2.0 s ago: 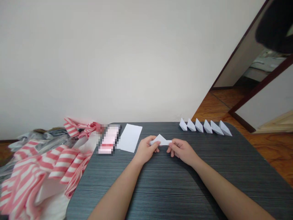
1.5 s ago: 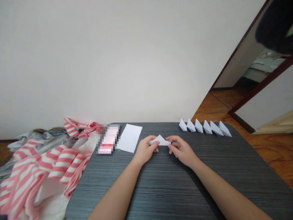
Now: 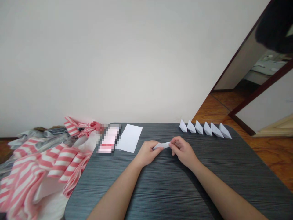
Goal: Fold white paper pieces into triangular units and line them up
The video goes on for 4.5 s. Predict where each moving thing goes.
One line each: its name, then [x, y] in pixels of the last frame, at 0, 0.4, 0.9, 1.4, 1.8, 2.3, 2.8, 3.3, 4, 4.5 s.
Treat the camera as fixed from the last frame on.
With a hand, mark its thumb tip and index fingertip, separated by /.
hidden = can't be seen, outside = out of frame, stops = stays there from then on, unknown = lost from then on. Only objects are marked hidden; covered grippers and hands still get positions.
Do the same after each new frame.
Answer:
left hand: [163, 148]/[162, 151] [162, 145]/[163, 149] [162, 146]/[164, 150] [162, 145]/[163, 150] [162, 146]/[163, 150] [162, 146]/[161, 150] [161, 145]/[161, 141] [161, 145]/[160, 143] [162, 145]/[162, 146] [162, 146]/[162, 147]
right hand: [171, 145]/[171, 144] [170, 147]/[166, 144] [170, 145]/[169, 150] [171, 145]/[171, 150] [171, 144]/[171, 150] [171, 144]/[171, 149] [170, 145]/[171, 151] [169, 147]/[168, 152] [168, 148]/[166, 147] [169, 148]/[165, 149]

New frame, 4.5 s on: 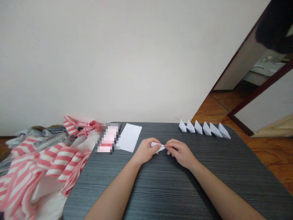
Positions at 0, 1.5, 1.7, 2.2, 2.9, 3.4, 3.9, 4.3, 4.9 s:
folded white paper piece: [157, 146] [157, 147] [157, 147] [158, 148] [170, 159] [163, 143] [163, 145] [162, 145] [160, 147]
left hand: [161, 145]/[162, 146] [162, 148]/[162, 149] [161, 147]/[162, 149] [149, 134]/[158, 139] [164, 151]/[165, 151] [158, 144]/[161, 144] [158, 146]/[162, 145] [161, 146]/[163, 150] [164, 149]/[167, 147]
right hand: [168, 148]/[164, 149] [166, 149]/[167, 153] [166, 149]/[166, 153] [169, 145]/[170, 150] [166, 151]/[165, 153] [175, 139]/[170, 139] [169, 146]/[169, 145] [169, 145]/[169, 147] [169, 146]/[169, 147]

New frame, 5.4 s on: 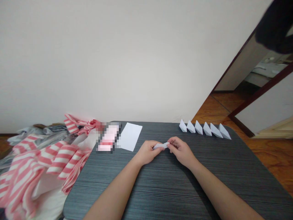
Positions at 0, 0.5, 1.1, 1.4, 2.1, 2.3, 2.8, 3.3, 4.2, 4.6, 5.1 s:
left hand: [164, 148]/[165, 149] [161, 145]/[163, 146] [162, 147]/[165, 148] [163, 146]/[165, 149] [161, 145]/[163, 142] [161, 144]/[163, 142] [162, 146]/[162, 147] stops
right hand: [169, 145]/[168, 144] [169, 146]/[165, 143] [168, 145]/[166, 148] [168, 146]/[167, 149] [167, 146]/[166, 141] [167, 146]/[167, 150] [167, 147]/[168, 151] [167, 147]/[165, 150] [169, 148]/[164, 151] [168, 149]/[164, 148] [167, 148]/[167, 154]

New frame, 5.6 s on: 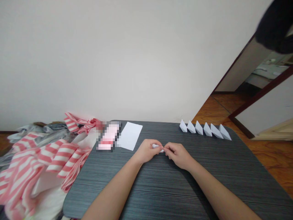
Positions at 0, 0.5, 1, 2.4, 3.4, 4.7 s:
folded white paper piece: [157, 147] [158, 146] [159, 148] [166, 149] [165, 149] [164, 147]
left hand: [162, 148]/[163, 150] [161, 144]/[162, 146] [159, 141]/[159, 145] [163, 145]/[161, 146] [165, 148]/[162, 146] [165, 152]/[162, 151]
right hand: [166, 150]/[166, 154] [168, 147]/[168, 152] [169, 146]/[170, 152] [168, 146]/[164, 142] [167, 149]/[164, 143] [167, 148]/[161, 146]

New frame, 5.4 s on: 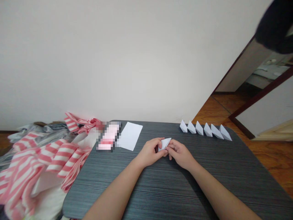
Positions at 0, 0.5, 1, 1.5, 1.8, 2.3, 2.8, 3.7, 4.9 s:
folded white paper piece: [165, 144] [166, 144] [167, 145] [168, 146] [165, 145] [164, 144] [164, 143] [163, 145] [167, 154]
left hand: [167, 152]/[162, 150] [166, 152]/[163, 151] [166, 153]/[164, 153] [165, 152]/[164, 151] [162, 146]/[161, 141] [160, 145]/[162, 139] [160, 141]/[160, 137] [165, 147]/[164, 147] [166, 150]/[165, 158]
right hand: [166, 148]/[164, 146] [167, 149]/[165, 146] [168, 149]/[163, 145] [168, 148]/[164, 142] [170, 148]/[164, 140] [169, 147]/[166, 137] [171, 148]/[164, 141] [169, 145]/[166, 149] [168, 146]/[167, 152]

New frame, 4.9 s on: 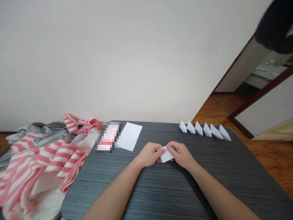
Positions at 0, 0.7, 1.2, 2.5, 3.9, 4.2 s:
folded white paper piece: [166, 154] [164, 150] stops
left hand: [166, 150]/[165, 158] [163, 145]/[163, 153] [161, 143]/[165, 150] stops
right hand: [167, 147]/[167, 152] [167, 147]/[167, 152] [168, 145]/[165, 148] [168, 147]/[167, 150] [169, 145]/[167, 141] [168, 147]/[168, 152]

